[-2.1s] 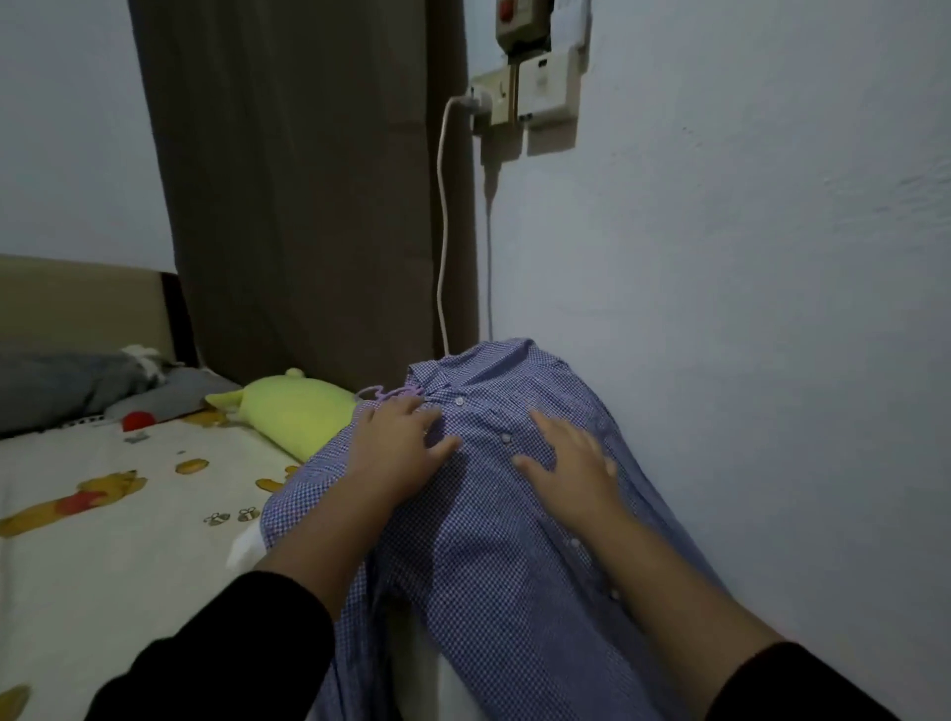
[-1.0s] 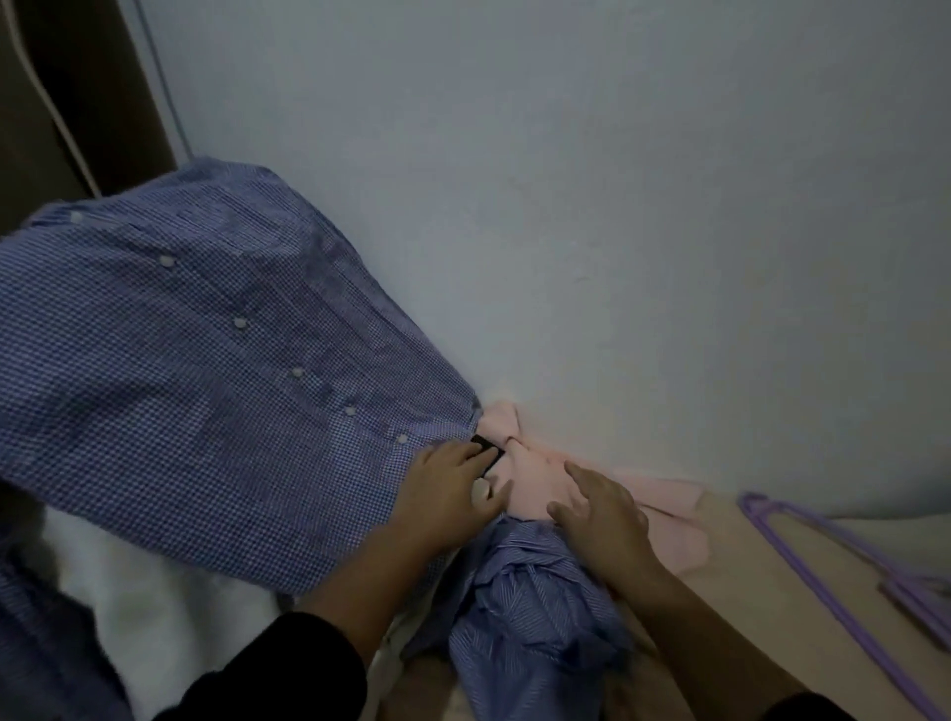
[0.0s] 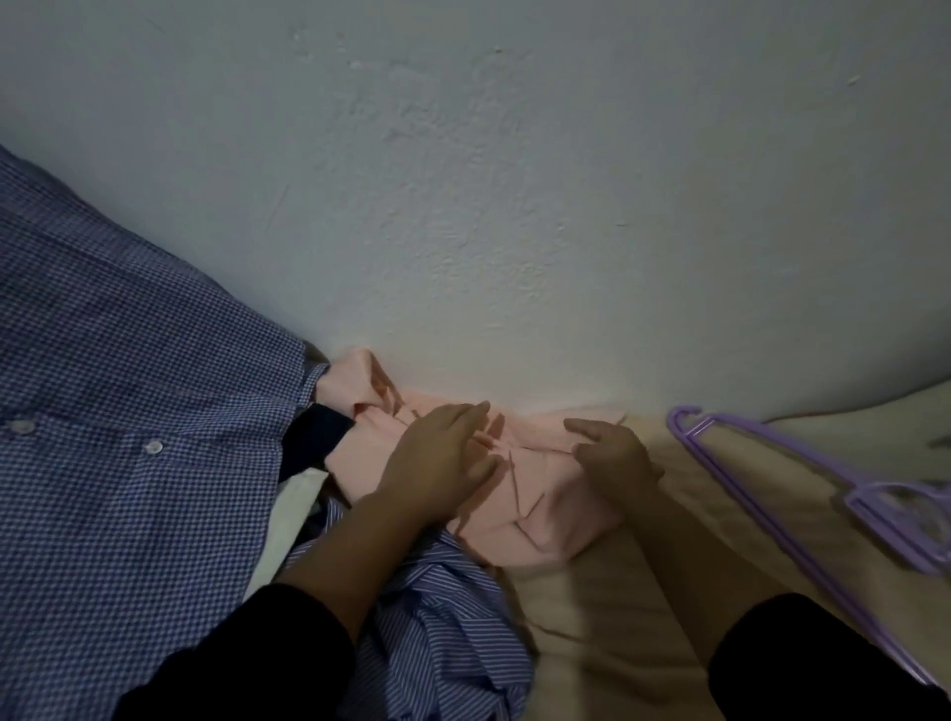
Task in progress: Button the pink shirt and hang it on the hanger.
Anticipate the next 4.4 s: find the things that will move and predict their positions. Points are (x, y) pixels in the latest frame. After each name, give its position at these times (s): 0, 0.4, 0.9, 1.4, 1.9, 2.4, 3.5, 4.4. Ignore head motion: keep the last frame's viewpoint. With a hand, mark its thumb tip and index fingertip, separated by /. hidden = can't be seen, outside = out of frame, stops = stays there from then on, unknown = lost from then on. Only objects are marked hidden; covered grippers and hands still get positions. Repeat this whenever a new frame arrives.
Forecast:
pink shirt: (513, 483) (567, 490) hidden hidden hidden hidden outside outside
purple plastic hanger: (854, 513) (854, 513) (854, 513) (854, 513) (854, 513) (854, 513) (854, 513) (870, 533)
left hand: (501, 455)/(486, 397) (543, 412)/(546, 357) outside unknown
right hand: (581, 443)/(565, 416) (645, 393)/(594, 333) unknown

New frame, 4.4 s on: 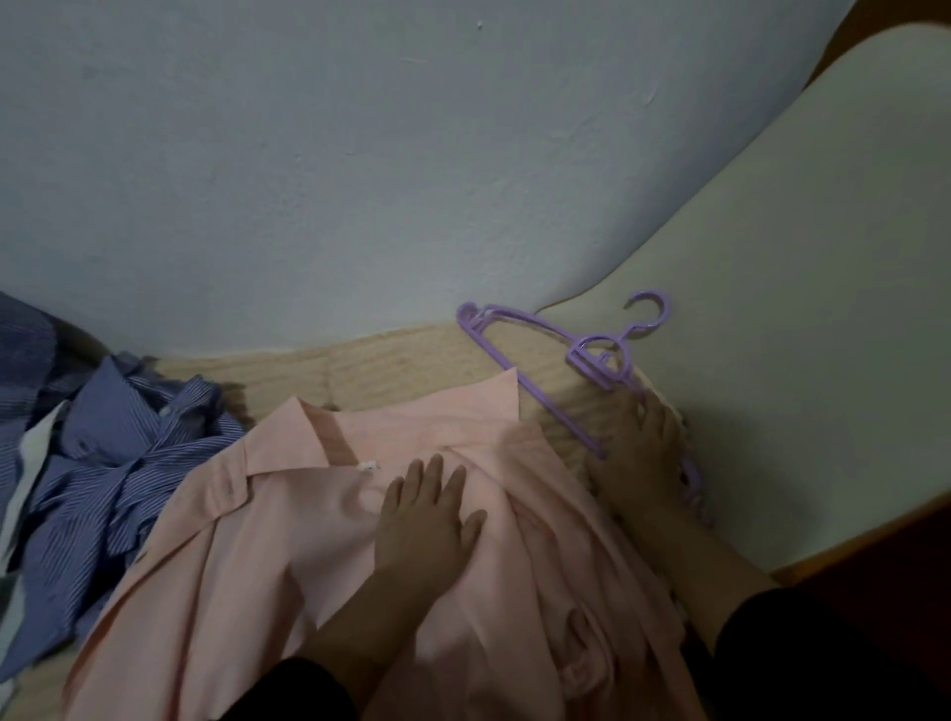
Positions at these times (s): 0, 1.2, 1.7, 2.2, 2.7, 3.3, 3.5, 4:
pink shirt: (401, 572) (386, 679) (367, 678) (382, 618) (397, 600) (393, 588) (382, 598) (385, 629)
purple plastic hanger: (591, 379) (426, 528) (386, 501) (370, 477) (361, 476) (342, 430) (347, 433) (350, 466)
left hand: (480, 509)/(461, 455) (180, 499)/(199, 479) (290, 574)/(285, 553) (339, 541)/(325, 420) (325, 544)/(314, 434) (334, 488)/(283, 401) (351, 507)/(307, 430) (371, 530)/(359, 516)
right hand: (589, 473)/(624, 408) (525, 548)/(498, 436) (464, 538)/(456, 422) (439, 527)/(438, 418) (513, 458)/(518, 464) (484, 371)/(493, 372) (401, 462)/(407, 445) (414, 549)/(396, 498)

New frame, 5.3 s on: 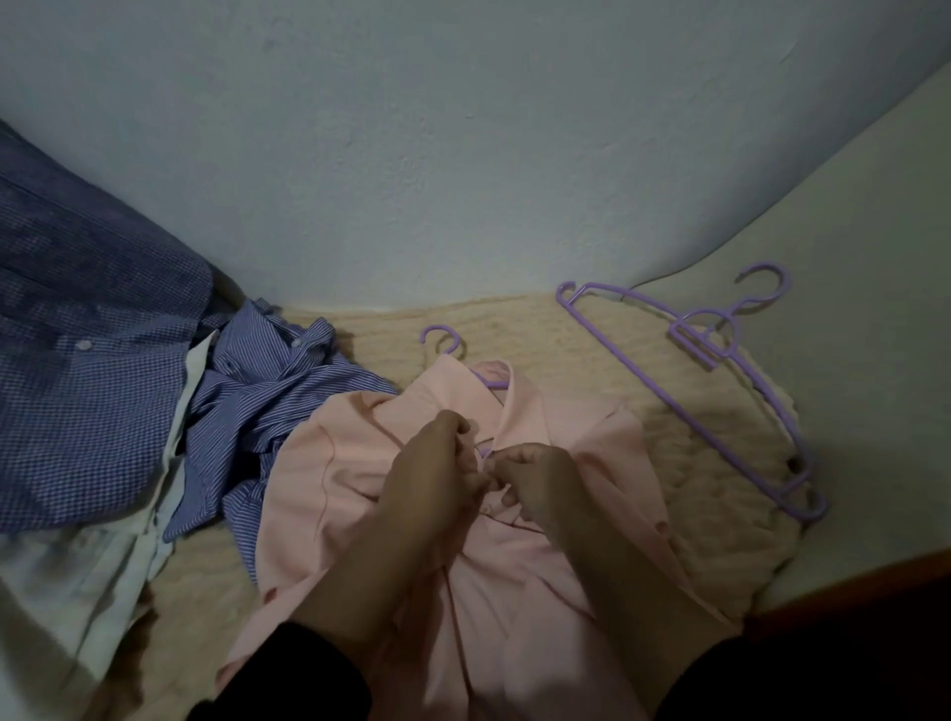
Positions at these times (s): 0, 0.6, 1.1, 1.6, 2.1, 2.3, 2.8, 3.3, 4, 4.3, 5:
pink shirt: (473, 550) (475, 552) (472, 551) (471, 547) (471, 547) (469, 547) (473, 569) (485, 612) (475, 592) (480, 599) (481, 602)
left hand: (495, 476)/(470, 432) (482, 459)/(487, 474) (477, 428)/(489, 445) (481, 440)/(489, 456) (491, 454)/(480, 459) (479, 439)/(476, 453) (448, 556)/(444, 540) (476, 570)/(476, 571) (469, 508)/(479, 520) (469, 518)/(480, 501) (480, 517)/(477, 499)
right hand: (493, 464)/(485, 468) (485, 441)/(479, 440) (494, 433)/(479, 427) (496, 436)/(483, 432) (488, 431)/(488, 445) (492, 429)/(497, 425) (521, 538)/(527, 509) (500, 574)/(488, 573) (484, 504)/(478, 524) (497, 519)/(489, 520) (495, 502)/(492, 511)

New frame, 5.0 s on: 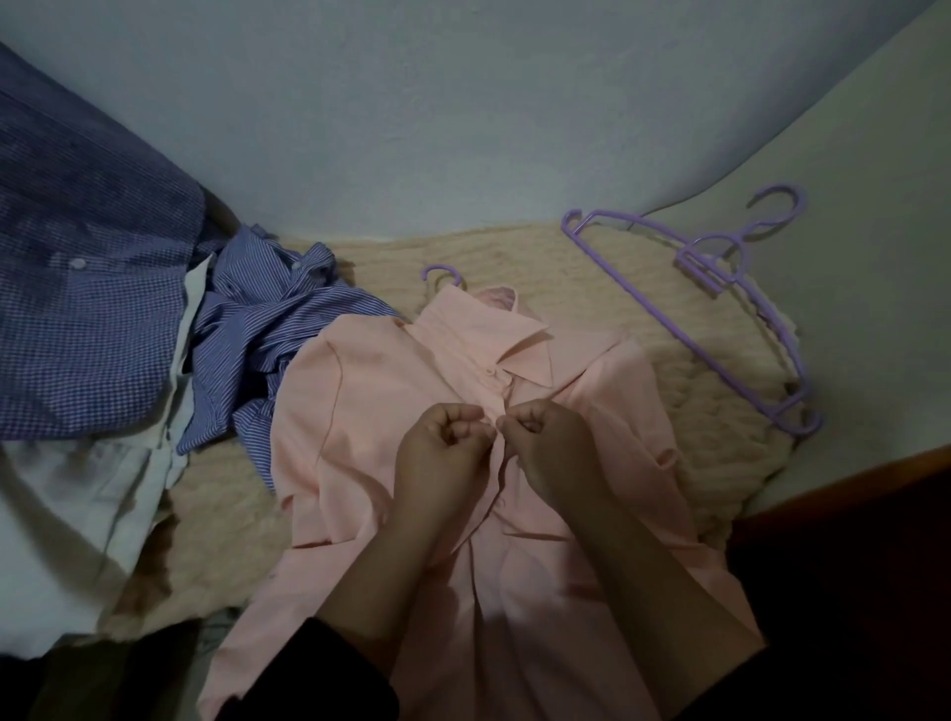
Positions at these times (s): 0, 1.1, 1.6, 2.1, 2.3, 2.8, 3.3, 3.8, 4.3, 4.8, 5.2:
pink shirt: (487, 505) (487, 537) (486, 542) (488, 542) (486, 542) (486, 541) (477, 495) (480, 394) (494, 457) (488, 498) (505, 493)
left hand: (486, 429)/(483, 413) (472, 515)/(473, 486) (470, 506)/(473, 480) (477, 502)/(469, 483) (478, 500)/(467, 475) (479, 493)/(467, 474) (392, 411)/(407, 393) (407, 263)/(411, 253) (450, 445)/(443, 423) (455, 590)/(444, 536) (485, 451)/(475, 425)
right hand: (501, 416)/(498, 424) (500, 508)/(492, 521) (505, 507)/(493, 505) (502, 502)/(512, 497) (501, 500)/(510, 492) (497, 489)/(505, 477) (534, 413)/(530, 426) (544, 281)/(538, 282) (573, 424)/(590, 366) (528, 583)/(524, 547) (547, 451)/(532, 463)

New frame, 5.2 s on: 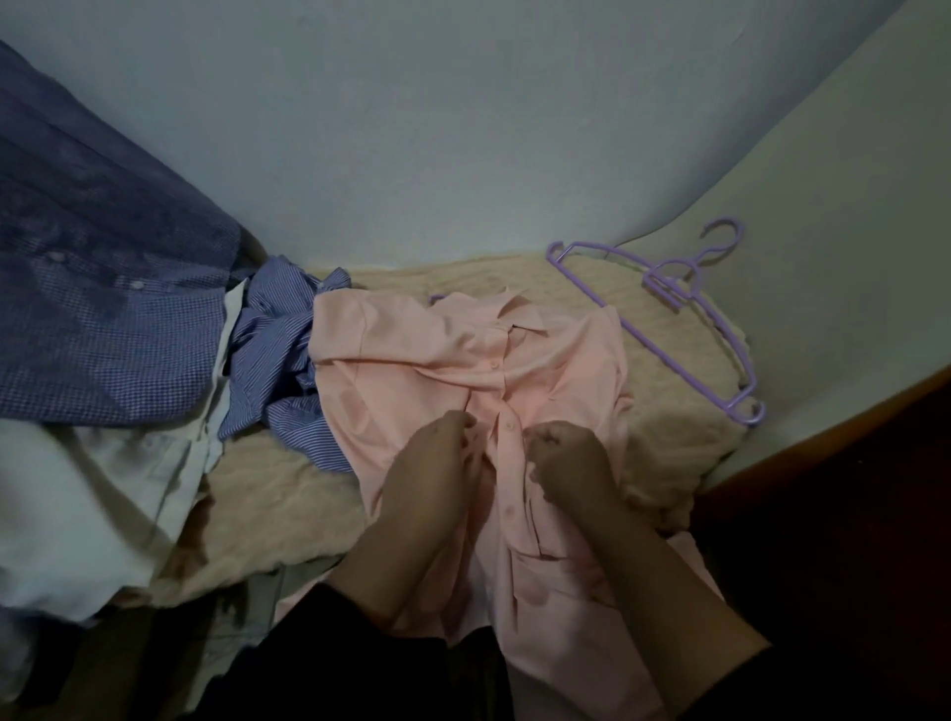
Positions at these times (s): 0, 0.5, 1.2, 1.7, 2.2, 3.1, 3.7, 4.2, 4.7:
pink shirt: (498, 468) (490, 448) (490, 452) (491, 452) (490, 455) (489, 458) (497, 462) (495, 469) (495, 473)
left hand: (481, 431)/(472, 412) (480, 440)/(468, 411) (474, 436)/(462, 411) (476, 431)/(461, 410) (485, 435)/(467, 420) (481, 447)/(468, 433) (483, 464)/(478, 443) (474, 494)/(466, 471) (481, 499)/(475, 483)
right hand: (533, 433)/(521, 444) (499, 429)/(499, 435) (501, 437)/(493, 432) (501, 437)/(488, 432) (494, 441)/(481, 439) (492, 438)/(498, 426) (528, 430)/(530, 410) (511, 499)/(518, 476) (513, 502)/(521, 481)

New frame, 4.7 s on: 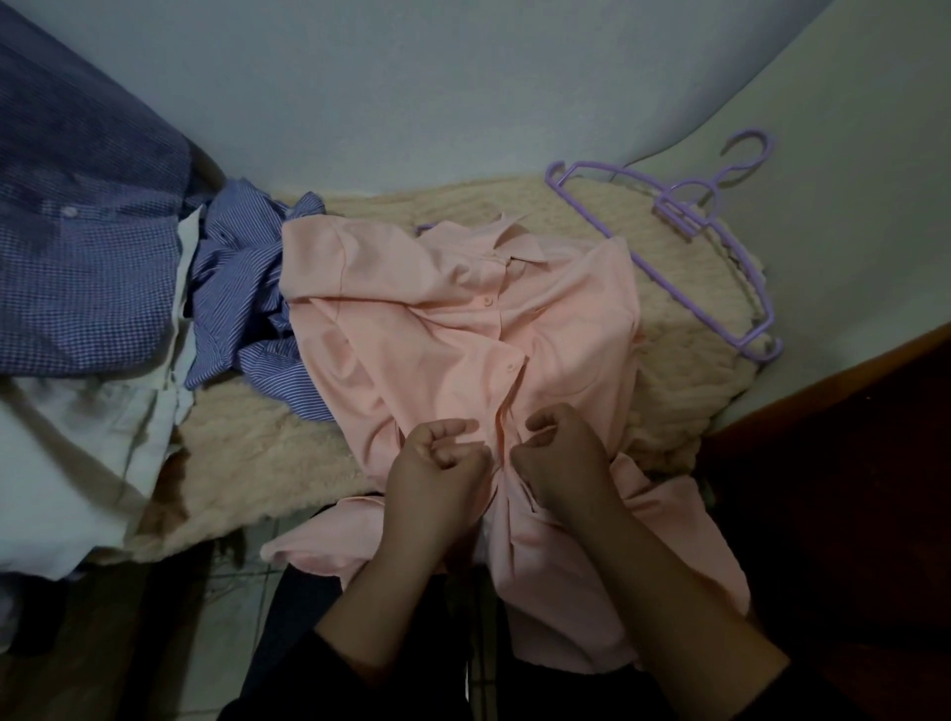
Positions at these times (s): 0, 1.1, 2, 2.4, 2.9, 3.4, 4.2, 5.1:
pink shirt: (493, 419) (489, 416) (481, 418) (482, 398) (486, 388) (492, 392) (490, 383) (490, 377)
left hand: (479, 446)/(473, 430) (491, 448)/(476, 428) (435, 422)/(438, 428) (407, 336)/(425, 344) (446, 339)/(422, 266) (472, 393)/(457, 334) (498, 399)/(475, 365) (502, 405)/(479, 369)
right hand: (513, 449)/(521, 426) (499, 435)/(484, 427) (494, 419)/(488, 410) (530, 339)/(524, 333) (539, 359)/(537, 291) (515, 426)/(524, 393) (514, 405)/(504, 398) (511, 390)/(517, 380)

